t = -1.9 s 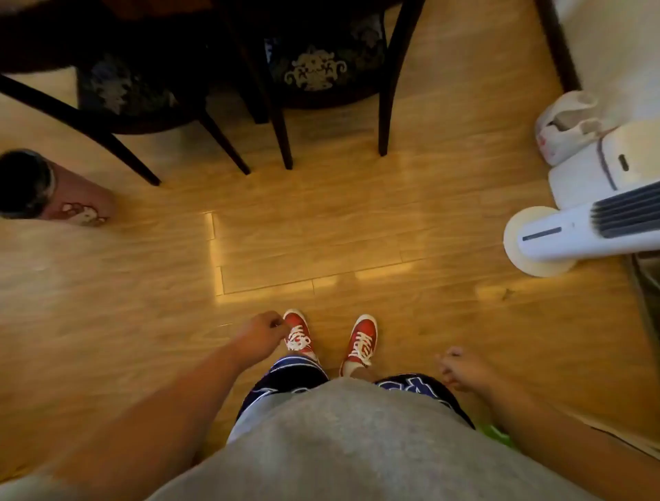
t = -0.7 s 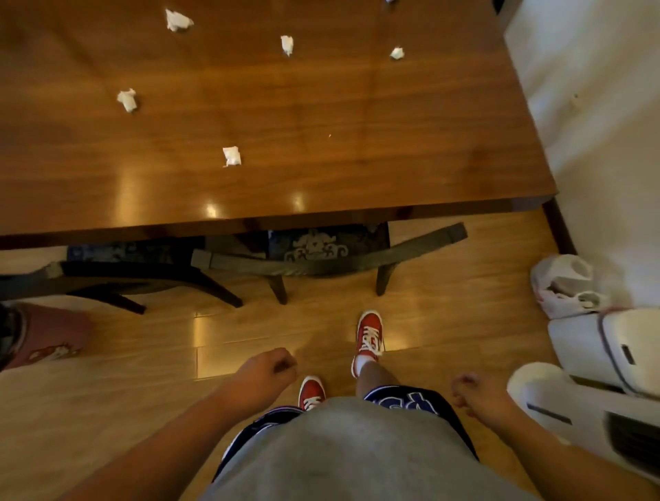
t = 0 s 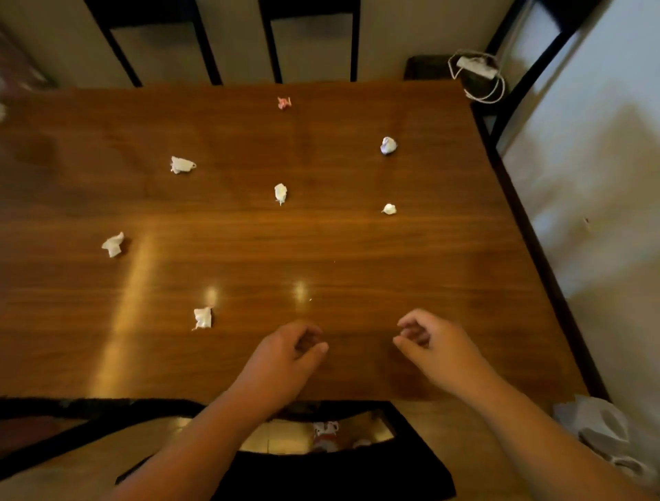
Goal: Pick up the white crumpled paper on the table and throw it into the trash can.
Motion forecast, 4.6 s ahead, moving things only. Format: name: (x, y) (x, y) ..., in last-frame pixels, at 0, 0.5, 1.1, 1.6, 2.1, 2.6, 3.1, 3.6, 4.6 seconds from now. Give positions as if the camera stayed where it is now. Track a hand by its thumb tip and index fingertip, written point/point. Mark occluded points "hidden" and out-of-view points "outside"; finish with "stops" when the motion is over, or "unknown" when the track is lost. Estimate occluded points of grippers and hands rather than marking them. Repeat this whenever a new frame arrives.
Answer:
elongated crumpled white tissue: (280, 193) (280, 193) (297, 193) (317, 207) (310, 206) (297, 207) (270, 306) outside hidden
small white paper wad: (389, 209) (389, 209) (381, 208) (323, 196) (310, 216) (297, 217) (267, 319) outside hidden
round crumpled white paper ball: (388, 146) (388, 146) (388, 146) (388, 146) (388, 146) (384, 151) (344, 293) outside outside
left hand: (326, 343)/(325, 331) (291, 204)/(277, 190) (299, 195)/(299, 194) (308, 191)/(325, 193) (309, 191)/(318, 194) (295, 192)/(305, 193) (265, 283)/(280, 287) outside unknown
right hand: (394, 337)/(393, 327) (380, 220)/(389, 210) (379, 208)/(380, 205) (326, 195)/(324, 194) (357, 169)/(362, 162) (376, 155)/(378, 148) (342, 278)/(328, 285) outside outside

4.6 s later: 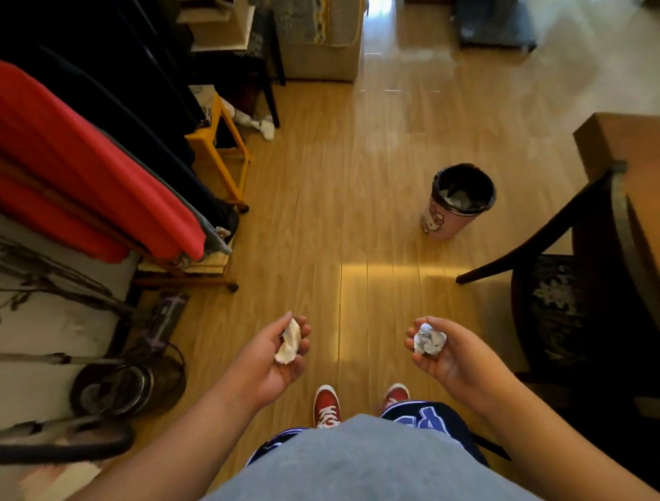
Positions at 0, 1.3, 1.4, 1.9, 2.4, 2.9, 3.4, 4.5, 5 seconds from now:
elongated crumpled white tissue: (289, 340) (280, 70) (292, 51) outside outside outside outside outside outside
small white paper wad: (284, 355) (277, 75) (289, 56) outside outside outside outside outside outside
round crumpled white paper ball: (429, 340) (365, 49) (379, 44) (440, 32) outside outside (606, 0) outside outside
left hand: (296, 315)/(308, 323) (281, 63)/(289, 61) (294, 45)/(302, 43) outside outside outside outside outside outside
right hand: (423, 322)/(413, 323) (365, 47)/(359, 53) (379, 42)/(373, 48) (440, 32)/(434, 38) outside outside (609, 8)/(606, 4) outside outside

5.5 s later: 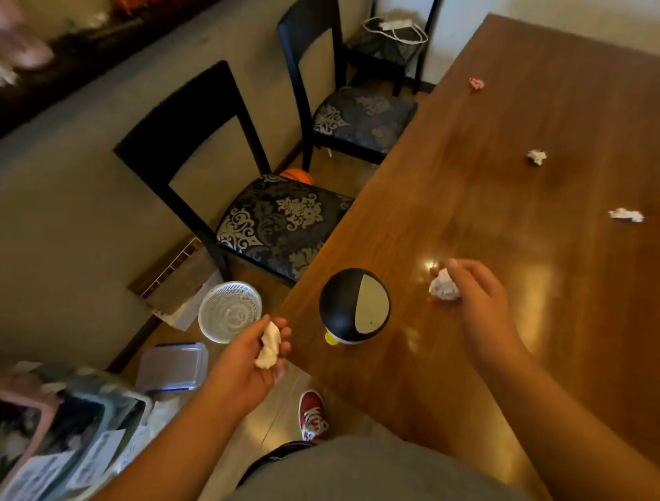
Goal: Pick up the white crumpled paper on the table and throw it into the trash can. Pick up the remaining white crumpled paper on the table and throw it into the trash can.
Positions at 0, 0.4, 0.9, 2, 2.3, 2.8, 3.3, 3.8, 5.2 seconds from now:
elongated crumpled white tissue: (269, 344) (286, 311) (398, 271) hidden hidden hidden hidden hidden hidden
small white paper wad: (265, 361) (281, 325) hidden hidden hidden hidden hidden hidden hidden
left hand: (272, 319)/(287, 324) (294, 287)/(307, 294) (412, 272)/(405, 270) (324, 435)/(316, 434) (316, 428)/(304, 426) outside outside outside outside
right hand: (452, 261)/(437, 266) (408, 272)/(398, 269) (476, 344)/(461, 360) (428, 465)/(423, 472) outside outside outside outside outside

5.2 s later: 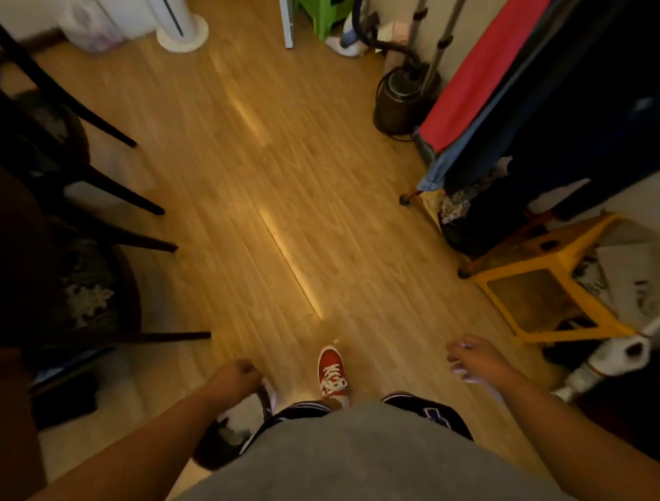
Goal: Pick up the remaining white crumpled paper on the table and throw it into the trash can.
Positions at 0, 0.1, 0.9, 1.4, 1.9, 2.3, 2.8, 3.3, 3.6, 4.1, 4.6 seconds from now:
left hand: (260, 374)/(260, 383) (275, 336)/(273, 346) (268, 212)/(267, 224) (207, 137)/(210, 149) (167, 45)/(171, 55) (123, 63)/(126, 67) outside outside outside outside outside
right hand: (446, 346)/(449, 353) (454, 326)/(457, 334) (375, 133)/(376, 134) (311, 61)/(315, 67) (277, 10)/(284, 15) outside outside outside outside outside outside

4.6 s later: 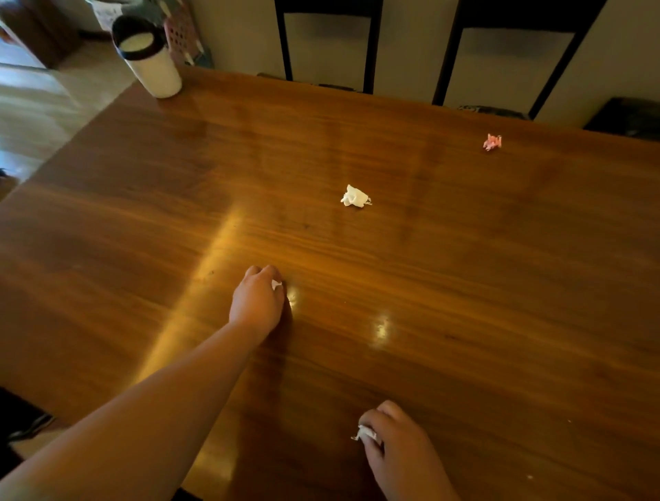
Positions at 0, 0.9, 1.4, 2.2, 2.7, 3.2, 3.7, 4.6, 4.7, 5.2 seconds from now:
squarish crumpled white tissue: (366, 434) (323, 368) (276, 332) (230, 416) outside outside hidden outside outside outside
twisted crumpled white tissue: (275, 284) (279, 304) (281, 317) (235, 402) outside hidden hidden outside outside outside
wide crumpled white tissue: (356, 196) (356, 196) (356, 196) (328, 334) outside outside outside outside outside outside
left hand: (279, 284)/(279, 280) (324, 334)/(349, 347) (278, 307)/(289, 310) (232, 385)/(248, 390) outside outside unknown
right hand: (354, 428)/(348, 421) (308, 374)/(311, 341) (343, 232)/(357, 207) (322, 321)/(319, 324) outside outside outside outside outside outside

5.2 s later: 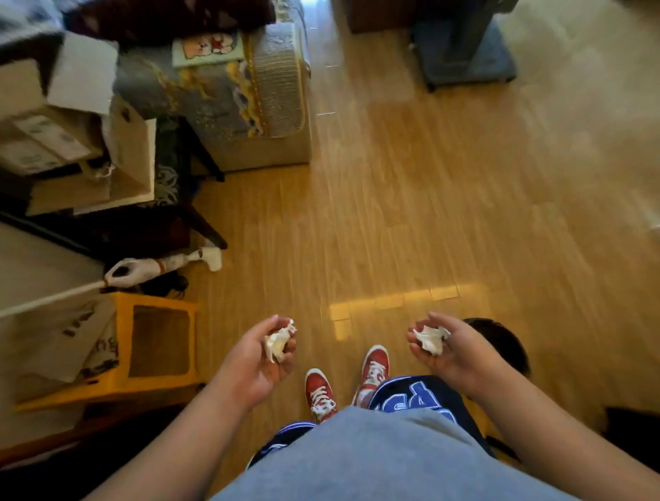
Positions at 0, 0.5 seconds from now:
squarish crumpled white tissue: (277, 343) (392, 179)
twisted crumpled white tissue: (287, 332) (401, 174)
wide crumpled white tissue: (431, 339) (505, 240)
left hand: (281, 318)/(291, 324) (400, 167)/(409, 169)
right hand: (423, 315)/(416, 322) (501, 229)/(493, 233)

